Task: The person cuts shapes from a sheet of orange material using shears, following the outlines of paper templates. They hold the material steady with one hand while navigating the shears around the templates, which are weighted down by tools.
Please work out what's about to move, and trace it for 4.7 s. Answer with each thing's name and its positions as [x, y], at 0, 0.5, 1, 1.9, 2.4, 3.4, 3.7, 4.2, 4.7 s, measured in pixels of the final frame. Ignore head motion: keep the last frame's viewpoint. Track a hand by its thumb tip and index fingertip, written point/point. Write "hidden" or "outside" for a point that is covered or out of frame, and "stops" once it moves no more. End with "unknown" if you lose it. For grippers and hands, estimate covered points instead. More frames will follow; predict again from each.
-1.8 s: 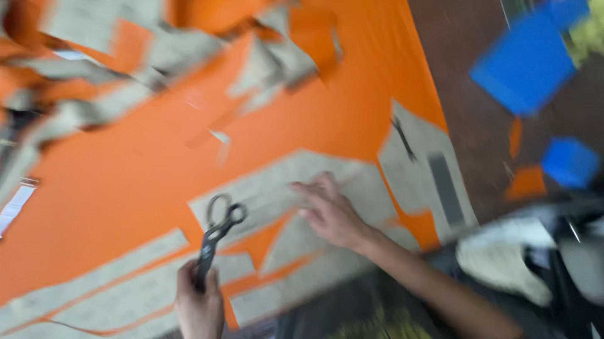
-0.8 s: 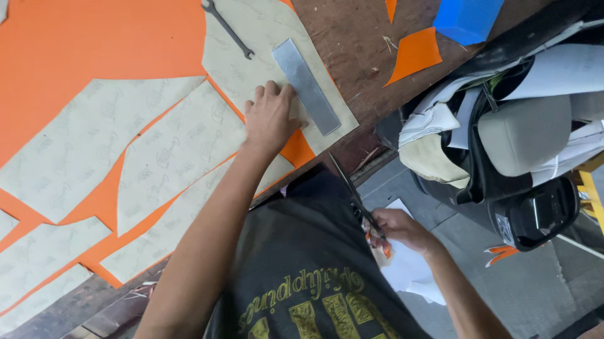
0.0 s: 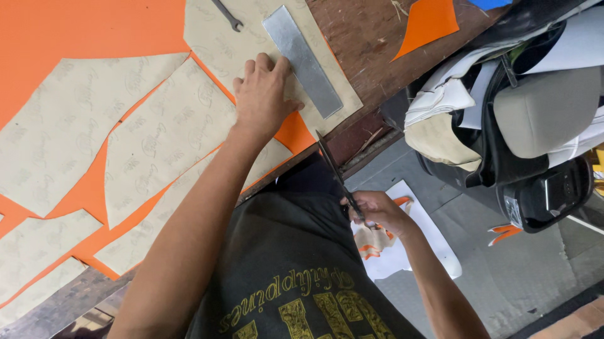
large black shears: [343, 187] [338, 178] [331, 168] [328, 153] [333, 146] [353, 92] [356, 86] [350, 77] [341, 84]
left hand: [297, 108]/[287, 70] [294, 103]/[287, 66] [276, 83]/[273, 59] [268, 92]/[267, 56] [267, 94]/[266, 55] [261, 96]/[263, 67] [253, 89]/[261, 74] [256, 90]/[264, 68] [256, 90]/[265, 69]
right hand: [356, 215]/[343, 203] [350, 208]/[340, 198] [344, 198]/[334, 190] [344, 184]/[334, 178] [354, 177]/[343, 171] [403, 89]/[390, 100] [407, 81]/[394, 94] [387, 61]/[387, 70] [378, 76]/[376, 85]

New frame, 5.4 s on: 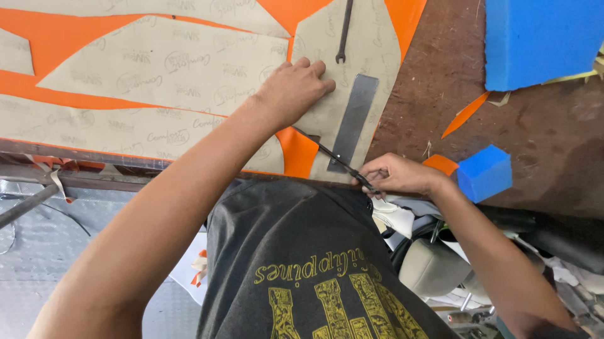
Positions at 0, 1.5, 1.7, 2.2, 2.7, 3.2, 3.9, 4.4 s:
large black shears: [338, 160] [282, 164] [267, 183] [263, 206] [267, 147] [264, 142] [260, 134] [264, 128]
left hand: [309, 93]/[324, 89] [298, 84]/[307, 72] [288, 108]/[299, 93] [278, 108]/[291, 109] [276, 107]/[288, 111] [278, 104]/[285, 110] [280, 107]/[287, 113] [285, 111]/[291, 116]
right hand: [372, 188]/[357, 186] [286, 203]/[277, 193] [270, 215]/[263, 203] [264, 218]/[259, 206] [257, 203]/[255, 197] [257, 194]/[255, 194] [256, 180]/[267, 164] [262, 176]/[270, 164]

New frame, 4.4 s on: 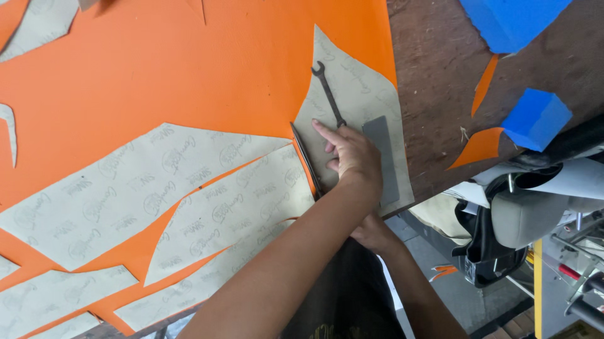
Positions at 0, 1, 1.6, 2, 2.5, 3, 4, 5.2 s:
large black shears: [314, 179] [411, 169] [396, 149] [397, 143] [411, 125] [417, 107] [413, 93] [374, 77]
left hand: [327, 165]/[334, 163] [375, 107]/[372, 86] [373, 111]/[373, 81] [371, 112]/[371, 81] [373, 108]/[369, 80] [374, 107]/[371, 83] [328, 75]/[321, 52] [327, 70]/[310, 52]
right hand: [336, 221]/[336, 205] [430, 193]/[415, 189] [415, 177]/[400, 174] [412, 173]/[398, 168] [436, 152]/[420, 149] [451, 136]/[434, 134] [447, 120]/[430, 117] [404, 105]/[390, 107]

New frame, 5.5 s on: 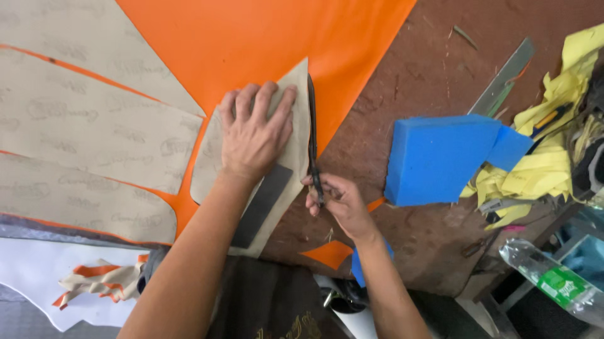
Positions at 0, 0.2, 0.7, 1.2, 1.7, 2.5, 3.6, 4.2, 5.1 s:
large black shears: [313, 151] [309, 134] [313, 127] [371, 98] [409, 19] outside outside [411, 14] [364, 64]
left hand: [288, 113]/[291, 85] [288, 114]/[291, 85] [290, 114]/[293, 84] [294, 114]/[291, 87] [293, 112]/[286, 91] [290, 109]/[286, 92] [270, 154]/[246, 126] [267, 154]/[246, 130] [266, 158]/[243, 134]
right hand: [314, 190]/[305, 179] [309, 179]/[299, 169] [311, 173]/[301, 161] [410, 133]/[388, 128] [473, 5]/[452, 3] outside outside outside [414, 53]/[401, 54]

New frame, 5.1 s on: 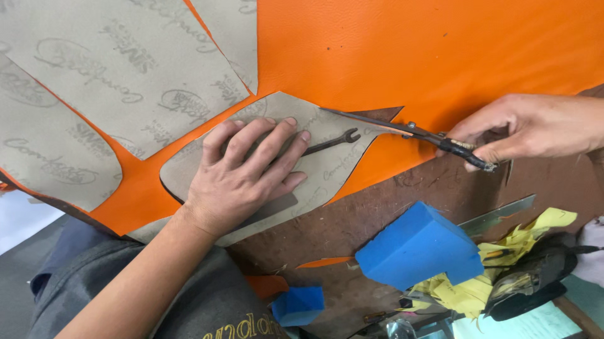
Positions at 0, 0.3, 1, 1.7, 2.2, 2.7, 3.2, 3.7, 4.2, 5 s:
large black shears: [418, 134] [393, 141] [362, 142] [400, 150] [252, 269] [201, 219] [204, 184] [204, 186] [283, 246] [345, 252]
flat rectangular metal plate: [268, 210] [268, 210] [268, 210] [268, 210] [268, 210] [268, 210] [268, 210] [268, 210] [268, 210] [256, 191]
left hand: [304, 172]/[305, 135] [300, 170]/[302, 136] [292, 172]/[293, 140] [289, 176]/[291, 145] [245, 157]/[277, 141] [215, 118]/[255, 87] [216, 121]/[251, 90] [217, 122]/[251, 91] [221, 139]/[266, 127] [234, 193]/[249, 173]
right hand: [470, 166]/[450, 150] [443, 178]/[419, 160] [408, 179]/[392, 172] [440, 191]/[423, 178] [256, 295]/[239, 268] [180, 220]/[171, 197] [171, 187]/[173, 163] [166, 185]/[167, 161] [253, 234]/[259, 221] [275, 225]/[297, 218]

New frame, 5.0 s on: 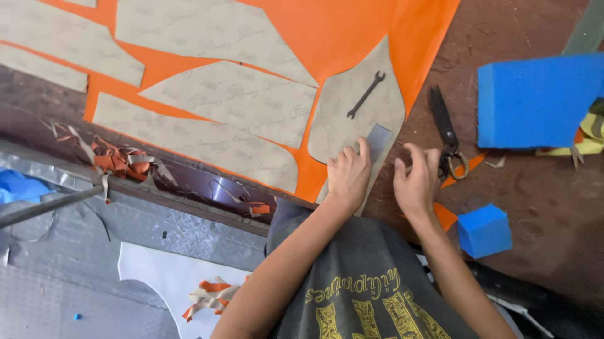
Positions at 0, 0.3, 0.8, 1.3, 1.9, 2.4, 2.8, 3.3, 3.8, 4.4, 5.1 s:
dark open-end wrench: [366, 95] [366, 95] [366, 95] [366, 95] [366, 95] [366, 95] [389, 77] [388, 74] [275, 156] [262, 160] [262, 160]
flat rectangular metal plate: [371, 153] [374, 148] [356, 145] [207, 144] [156, 125] [167, 122] stops
left hand: [358, 163]/[357, 141] [373, 162]/[364, 136] [351, 150]/[349, 142] [159, 151]/[144, 139] [149, 145]/[115, 130] [231, 132]/[224, 110] [325, 171]/[332, 153] [283, 187]/[283, 163] [304, 196]/[307, 176] [303, 199]/[307, 180] [267, 128]/[231, 106]
right hand: [399, 163]/[409, 147] [387, 167]/[393, 156] [366, 167]/[367, 155] [229, 150]/[224, 136] [197, 134]/[190, 123] [366, 125]/[372, 113] [385, 84]/[402, 67] [390, 82]/[403, 71] [287, 155]/[285, 147] [341, 124]/[339, 117] [322, 129]/[323, 99]

